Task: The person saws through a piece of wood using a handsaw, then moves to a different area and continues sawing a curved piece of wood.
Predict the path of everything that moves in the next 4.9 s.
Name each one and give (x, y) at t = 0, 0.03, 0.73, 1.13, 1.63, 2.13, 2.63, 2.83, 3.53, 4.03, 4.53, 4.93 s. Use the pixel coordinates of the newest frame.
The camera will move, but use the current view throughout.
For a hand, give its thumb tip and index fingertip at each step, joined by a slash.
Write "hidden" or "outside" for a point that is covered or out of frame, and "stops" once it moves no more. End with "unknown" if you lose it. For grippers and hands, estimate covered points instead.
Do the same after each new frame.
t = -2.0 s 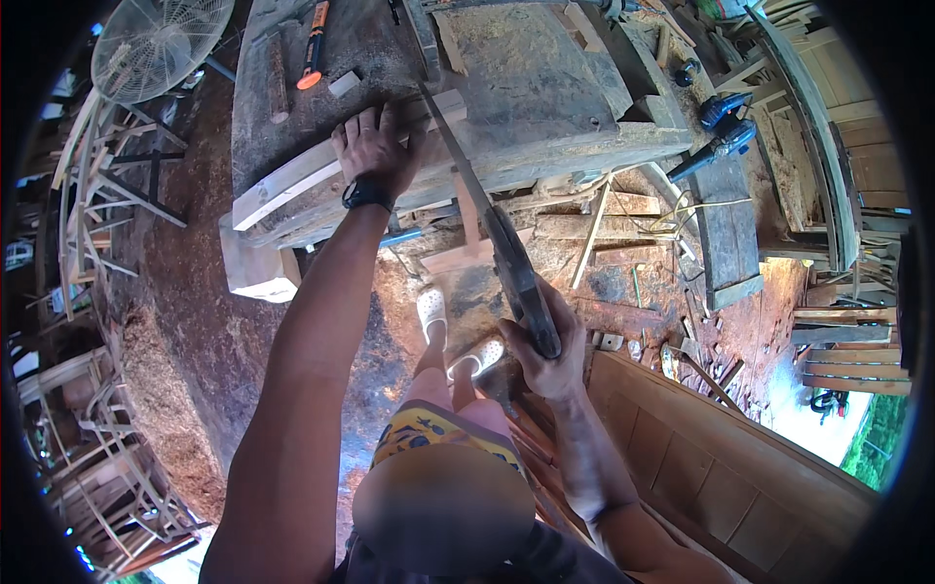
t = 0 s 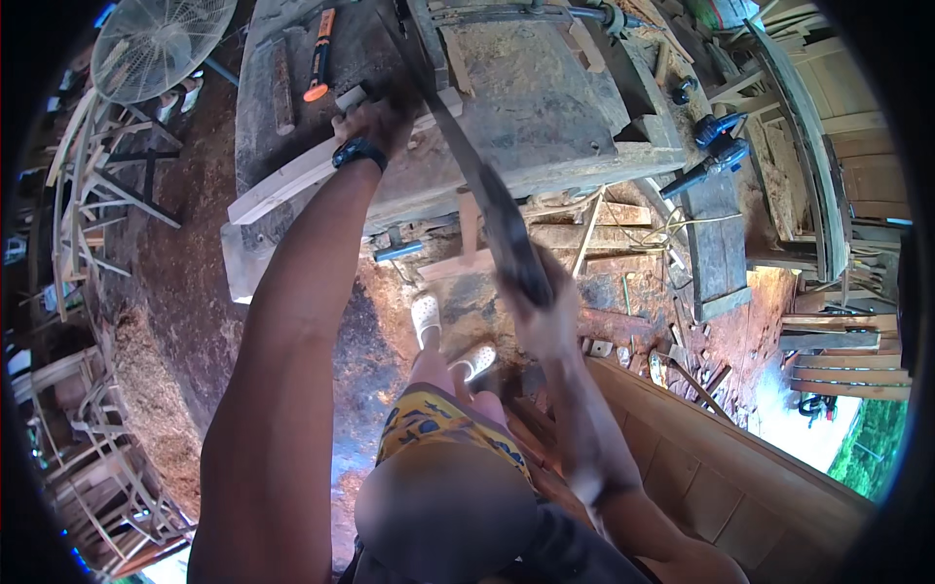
handsaw with dark handle: (470, 164) (476, 179) (505, 254) (450, 140) (457, 147) (498, 224) (509, 268) (441, 123) (434, 104) (450, 138) (492, 228) (478, 202)
right hand: (507, 274)/(515, 235) (512, 287)/(520, 245) (541, 378)/(546, 345) (482, 242)/(494, 202) (493, 245)/(504, 211) (536, 344)/(539, 303) (554, 407)/(562, 362) (470, 212)/(482, 191) (463, 202)/(472, 187) (484, 239)/(494, 212) (529, 355)/(533, 316) (508, 316)/(517, 280)

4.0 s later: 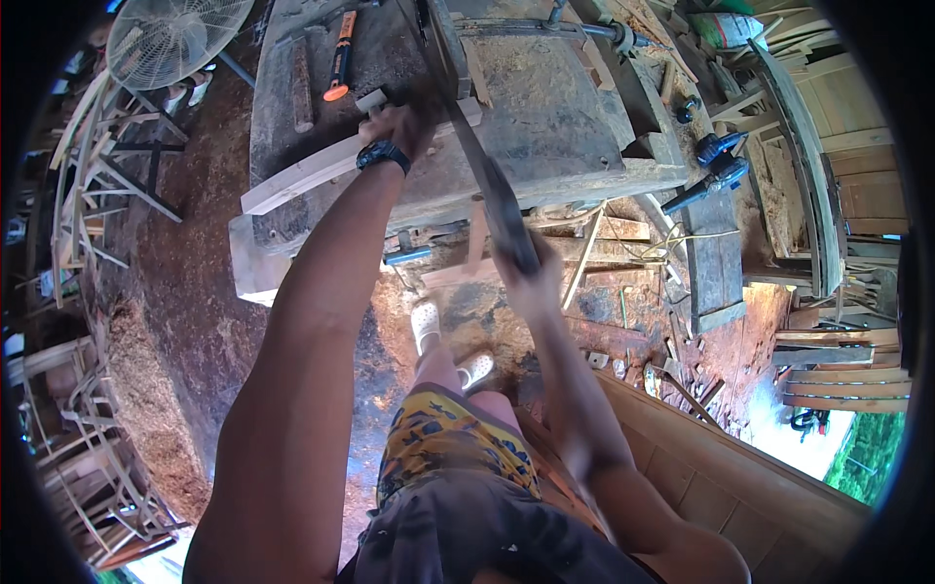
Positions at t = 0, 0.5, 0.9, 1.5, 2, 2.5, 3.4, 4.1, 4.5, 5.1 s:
handsaw with dark handle: (470, 146) (508, 235) (494, 209) (480, 170) (493, 118) (653, 257) (456, 199) (185, 339) (153, 376) (143, 339)
curved piece of wood: (354, 153) (354, 154) (356, 154) (357, 153) (357, 155) (368, 168) (234, 336) (173, 446) (142, 433) (130, 427)
left hand: (433, 104)/(411, 109) (427, 107)/(410, 108) (427, 108)/(409, 113) (422, 113)/(412, 117) (437, 101)/(410, 104) (409, 166)/(395, 127) (271, 358)/(242, 324) (195, 449)/(179, 439) (159, 438)/(148, 442) (139, 422)/(130, 428)
right hand: (499, 246)/(508, 220) (539, 358)/(544, 321) (520, 320)/(529, 287) (505, 275)/(512, 262) (524, 258)/(531, 223) (632, 456)/(650, 401) (598, 427)/(578, 365) (303, 422)/(276, 374) (186, 407)/(186, 388) (156, 338)/(163, 338)

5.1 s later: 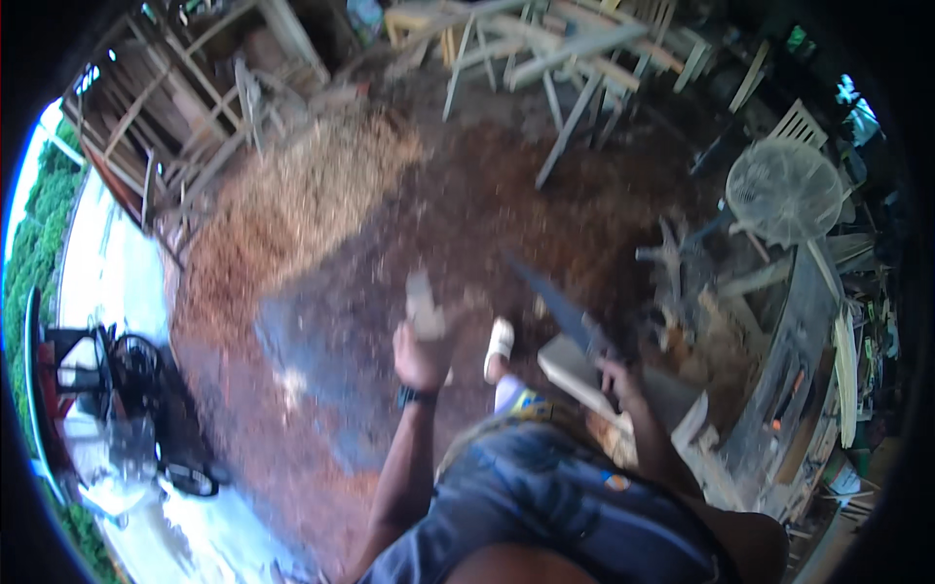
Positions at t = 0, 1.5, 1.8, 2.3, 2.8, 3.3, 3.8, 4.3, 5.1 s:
handsaw with dark handle: (567, 312) hidden hidden (461, 141) (441, 92) (426, 58) (415, 33) outside (442, 8)
curved piece of wood: (425, 311) (330, 80) (338, 35) (342, 13) outside outside outside outside outside
left hand: (452, 334)/(423, 313) (341, 85)/(328, 88) (350, 31)/(338, 37) (349, 13)/(344, 17) outside outside outside outside outside
right hand: (601, 355)/(605, 365) (499, 187)/(506, 183) (465, 140)/(470, 136) (449, 100)/(453, 96) (400, 89)/(400, 87) (391, 43)/(391, 42) (402, 7)/(403, 7) outside outside

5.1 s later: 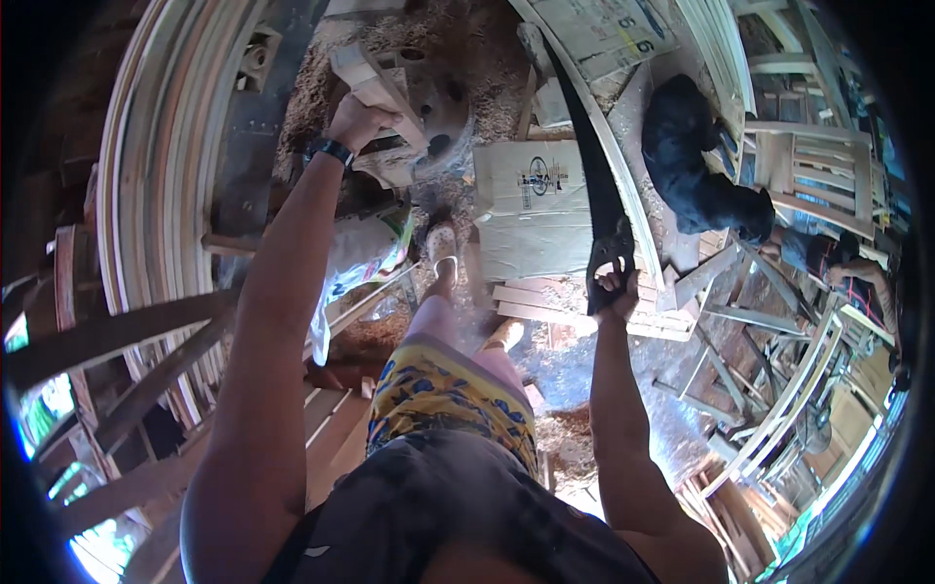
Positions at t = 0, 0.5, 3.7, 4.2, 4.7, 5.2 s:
handsaw with dark handle: (599, 182) (571, 166) (566, 181) stops
curved piece of wood: (380, 96) (381, 92) hidden hidden (420, 115) (403, 123)
metal vise handle: hidden hidden (393, 210) (434, 218) (351, 217) (406, 222)
right hand: (640, 266)/(625, 253) (559, 223)/(569, 235) (405, 193)/(394, 190) (407, 210)/(411, 200) (361, 232)/(371, 205) (405, 223)/(402, 225)

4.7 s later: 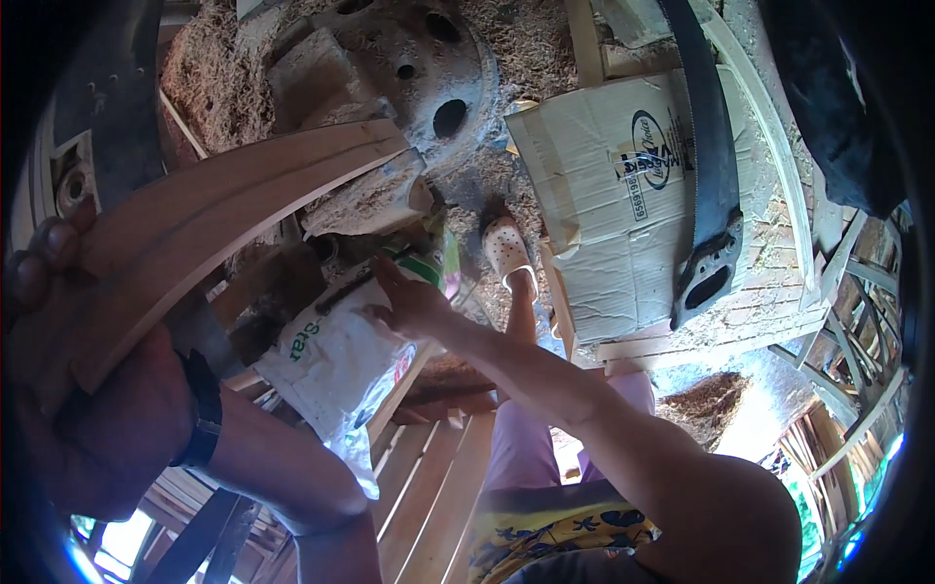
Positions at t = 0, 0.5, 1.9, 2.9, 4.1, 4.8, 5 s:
curved piece of wood: (219, 204) (257, 197) (257, 181) (301, 173) (286, 174) (249, 189) (243, 199)
metal vise handle: (351, 288) (443, 247) (390, 286) (433, 212) (391, 268) (422, 255) (420, 253)
right hand: (372, 306)/(376, 255) (441, 252)/(439, 251) (428, 245)/(367, 253) (424, 238)/(428, 209) (381, 257)/(427, 209) (396, 292)/(418, 283) (420, 292)/(428, 278)

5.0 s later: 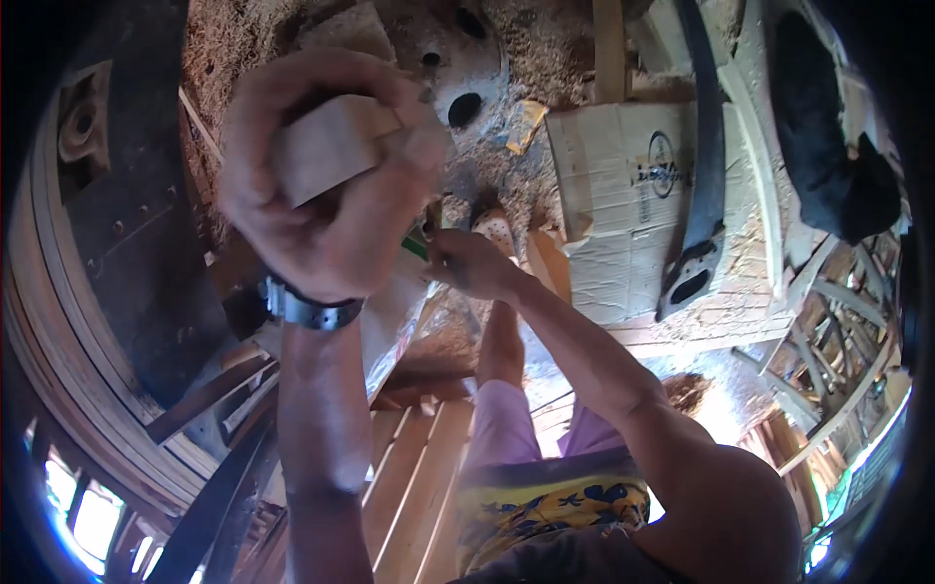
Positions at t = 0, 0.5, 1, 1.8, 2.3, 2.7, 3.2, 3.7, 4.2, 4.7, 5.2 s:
handsaw with dark handle: (707, 168) (707, 168) (707, 168) (707, 168) (705, 157) (702, 173) (807, 317) hidden hidden hidden outside
curved piece of wood: (339, 143) (396, 135) (396, 135) (396, 135) (396, 135) (396, 135) (396, 135) (396, 135) (396, 135) (404, 143) (401, 151)
metal vise handle: (432, 234) (448, 229) (463, 224) (472, 208) stops
left hand: (395, 125)/(370, 56) (454, 177)/(330, 98) (493, 209)/(492, 222) (516, 260)/(505, 248) (463, 391)/(460, 383) (548, 475)/(524, 448) (538, 469)/(511, 442) (321, 121)/(350, 123) (368, 56)/(360, 66) (354, 84)/(367, 26) (350, 89)/(348, 79)
right hand: (431, 272)/(439, 259) (444, 258)/(448, 252) (485, 223)/(492, 217) (509, 196)/(512, 191) (683, 243)/(689, 240) (667, 241)/(665, 241) (785, 318)/(780, 296) (661, 545)/(688, 521) (548, 571)/(562, 565) (543, 571)/(575, 537) (549, 572)/(577, 547)

